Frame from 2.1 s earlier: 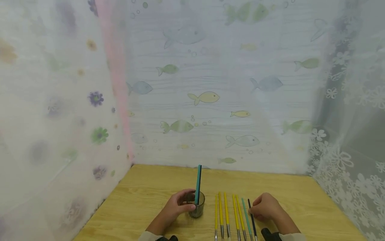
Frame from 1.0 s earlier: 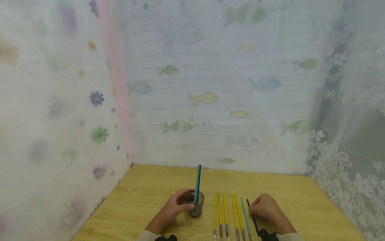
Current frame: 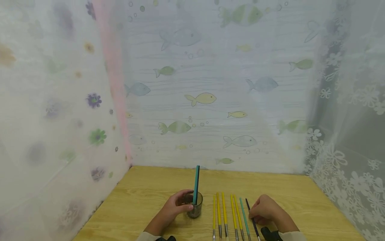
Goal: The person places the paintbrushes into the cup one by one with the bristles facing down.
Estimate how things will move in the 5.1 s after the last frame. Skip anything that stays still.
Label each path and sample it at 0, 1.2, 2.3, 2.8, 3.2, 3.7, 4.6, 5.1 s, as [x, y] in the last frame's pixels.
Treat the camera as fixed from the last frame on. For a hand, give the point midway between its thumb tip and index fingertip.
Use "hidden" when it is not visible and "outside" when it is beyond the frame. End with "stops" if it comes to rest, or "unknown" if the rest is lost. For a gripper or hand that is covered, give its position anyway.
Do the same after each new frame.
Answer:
dark navy paintbrush: [253, 221] [254, 215] [237, 181] [226, 178] [217, 181] [210, 188] [206, 192] [205, 191]
right hand: [249, 216] [249, 207] [235, 172] [227, 171] [219, 175] [210, 181] [206, 186] [204, 188]

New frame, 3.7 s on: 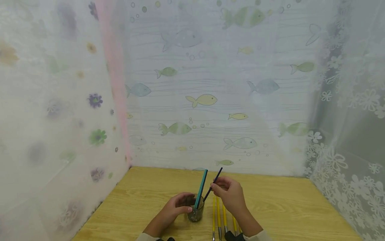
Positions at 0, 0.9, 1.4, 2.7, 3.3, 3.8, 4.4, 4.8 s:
dark navy paintbrush: [210, 189] [206, 194] [205, 193] [198, 189] stops
right hand: [210, 183] [206, 188] [204, 190] [220, 183] [232, 186] [243, 195] [242, 209] [240, 213]

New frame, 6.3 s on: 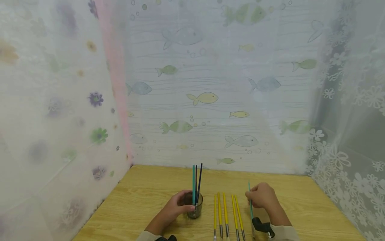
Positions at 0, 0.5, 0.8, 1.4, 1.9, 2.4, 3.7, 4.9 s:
teal paintbrush: [251, 209] [248, 199] [245, 193] [236, 188] [229, 184] [220, 185] [206, 193] [202, 190]
right hand: [247, 197] [244, 185] [240, 180] [233, 176] [228, 175] [220, 176] [205, 186] [208, 188]

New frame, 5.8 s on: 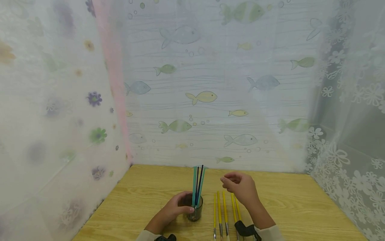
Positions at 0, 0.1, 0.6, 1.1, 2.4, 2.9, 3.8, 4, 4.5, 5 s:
right hand: [220, 178] [222, 177] [230, 177] [241, 177] [243, 200] [241, 204] [236, 209] [236, 209] [240, 209] [243, 206]

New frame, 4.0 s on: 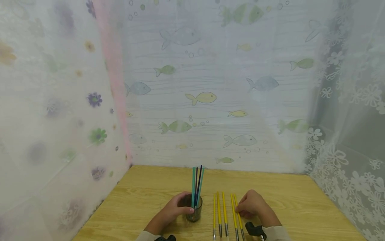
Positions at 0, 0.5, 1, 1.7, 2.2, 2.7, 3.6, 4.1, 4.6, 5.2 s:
yellow paintbrush: [239, 218] [244, 218] [245, 217] [241, 199] [238, 194] [236, 189] [231, 184] [224, 185] [221, 182] [206, 230]
right hand: [235, 210] [240, 210] [242, 207] [239, 189] [236, 184] [235, 181] [229, 178] [223, 178] [220, 177] [216, 183]

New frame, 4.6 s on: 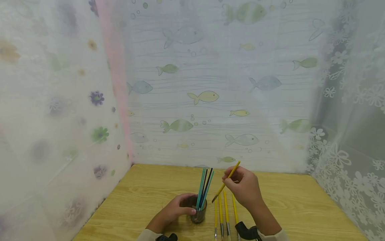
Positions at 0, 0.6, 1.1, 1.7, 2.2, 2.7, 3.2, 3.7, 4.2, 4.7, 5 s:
yellow paintbrush: [226, 183] [213, 231] [213, 231] [213, 231] outside outside [231, 226] [232, 189] [228, 177] [216, 187] [210, 193]
right hand: [222, 177] [218, 182] [208, 199] [221, 224] outside outside [218, 208] [225, 181] [223, 173] [212, 181] [209, 185]

